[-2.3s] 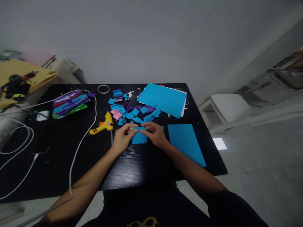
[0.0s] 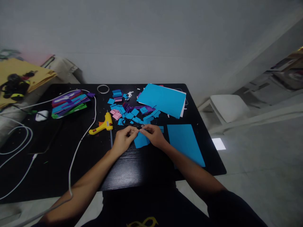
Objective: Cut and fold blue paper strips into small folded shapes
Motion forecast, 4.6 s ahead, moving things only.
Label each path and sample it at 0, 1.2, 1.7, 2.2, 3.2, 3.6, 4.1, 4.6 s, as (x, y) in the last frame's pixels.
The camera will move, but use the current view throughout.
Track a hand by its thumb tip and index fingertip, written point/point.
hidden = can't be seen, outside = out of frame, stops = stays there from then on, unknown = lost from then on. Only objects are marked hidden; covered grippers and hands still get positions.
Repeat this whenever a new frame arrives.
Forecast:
small blue paper piece: (141, 139) (139, 133) (143, 133) (143, 134) (143, 133) (142, 132) (141, 130) (139, 124)
left hand: (139, 131)/(138, 132) (134, 128)/(134, 130) (137, 130)/(136, 126) (137, 131)/(138, 129) (138, 133)/(137, 133) (139, 131)/(138, 132) (137, 130)/(137, 130) (134, 129)/(137, 125)
right hand: (139, 131)/(141, 131) (140, 131)/(142, 128) (142, 130)/(142, 125) (141, 130)/(142, 127) (142, 129)/(146, 127) (141, 131)/(146, 124) (145, 127)/(145, 119) (141, 133)/(142, 123)

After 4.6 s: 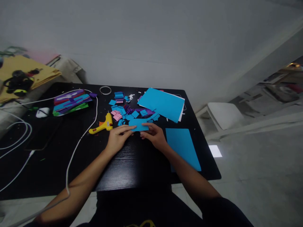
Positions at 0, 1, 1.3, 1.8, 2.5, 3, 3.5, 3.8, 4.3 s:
small blue paper piece: (139, 125) (140, 126) (142, 127) (139, 125) (140, 128) (140, 129) (140, 131) stops
left hand: (134, 130)/(136, 126) (137, 130)/(130, 127) (138, 131)/(129, 126) (135, 129)/(132, 122) (137, 131)/(135, 123) (137, 131)/(132, 127) (136, 130)/(136, 129) stops
right hand: (141, 134)/(141, 125) (142, 131)/(148, 127) (139, 132)/(147, 122) (144, 128)/(146, 122) (144, 129)/(145, 120) (146, 127)/(145, 123) (143, 131)/(144, 130) (145, 129)/(144, 130) (141, 133)/(142, 130)

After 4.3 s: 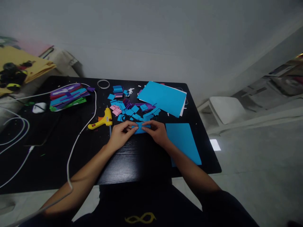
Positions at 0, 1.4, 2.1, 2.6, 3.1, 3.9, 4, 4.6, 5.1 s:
small blue paper piece: (140, 128) (139, 120) (139, 121) stops
left hand: (137, 128)/(137, 126) (135, 126)/(134, 121) (136, 127)/(134, 122) (136, 127)/(134, 121) (137, 128)/(134, 120) (136, 124)/(134, 122) (138, 126)/(135, 123) (140, 130)/(137, 125) (138, 125)/(134, 126)
right hand: (142, 128)/(142, 125) (142, 127)/(143, 117) (143, 126)/(143, 118) (142, 126)/(142, 118) (143, 126)/(144, 121) (142, 126)/(144, 121) (142, 126)/(144, 123) (140, 129)/(141, 125) (143, 124)/(144, 125)

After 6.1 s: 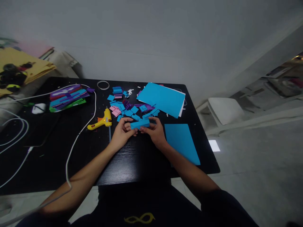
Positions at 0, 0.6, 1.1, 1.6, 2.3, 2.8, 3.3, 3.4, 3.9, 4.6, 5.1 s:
small blue paper piece: (140, 124) (138, 124) (139, 124) (141, 125) (137, 130) (137, 126) (138, 121) (139, 121) (139, 127) stops
left hand: (139, 129)/(132, 121) (138, 129)/(132, 121) (141, 130)/(139, 129) (139, 129)/(138, 131) (139, 130)/(134, 132) (138, 128)/(135, 128) (139, 129)/(133, 126) (139, 129)/(134, 127) (136, 129)/(136, 129) stops
right hand: (140, 128)/(148, 119) (142, 125)/(146, 119) (143, 124)/(147, 118) (140, 129)/(145, 119) (136, 134)/(139, 134) (137, 133)/(140, 129) (139, 130)/(144, 125) (139, 130)/(144, 125) (143, 129)/(142, 129) (139, 129)/(145, 124) (140, 128)/(141, 129)

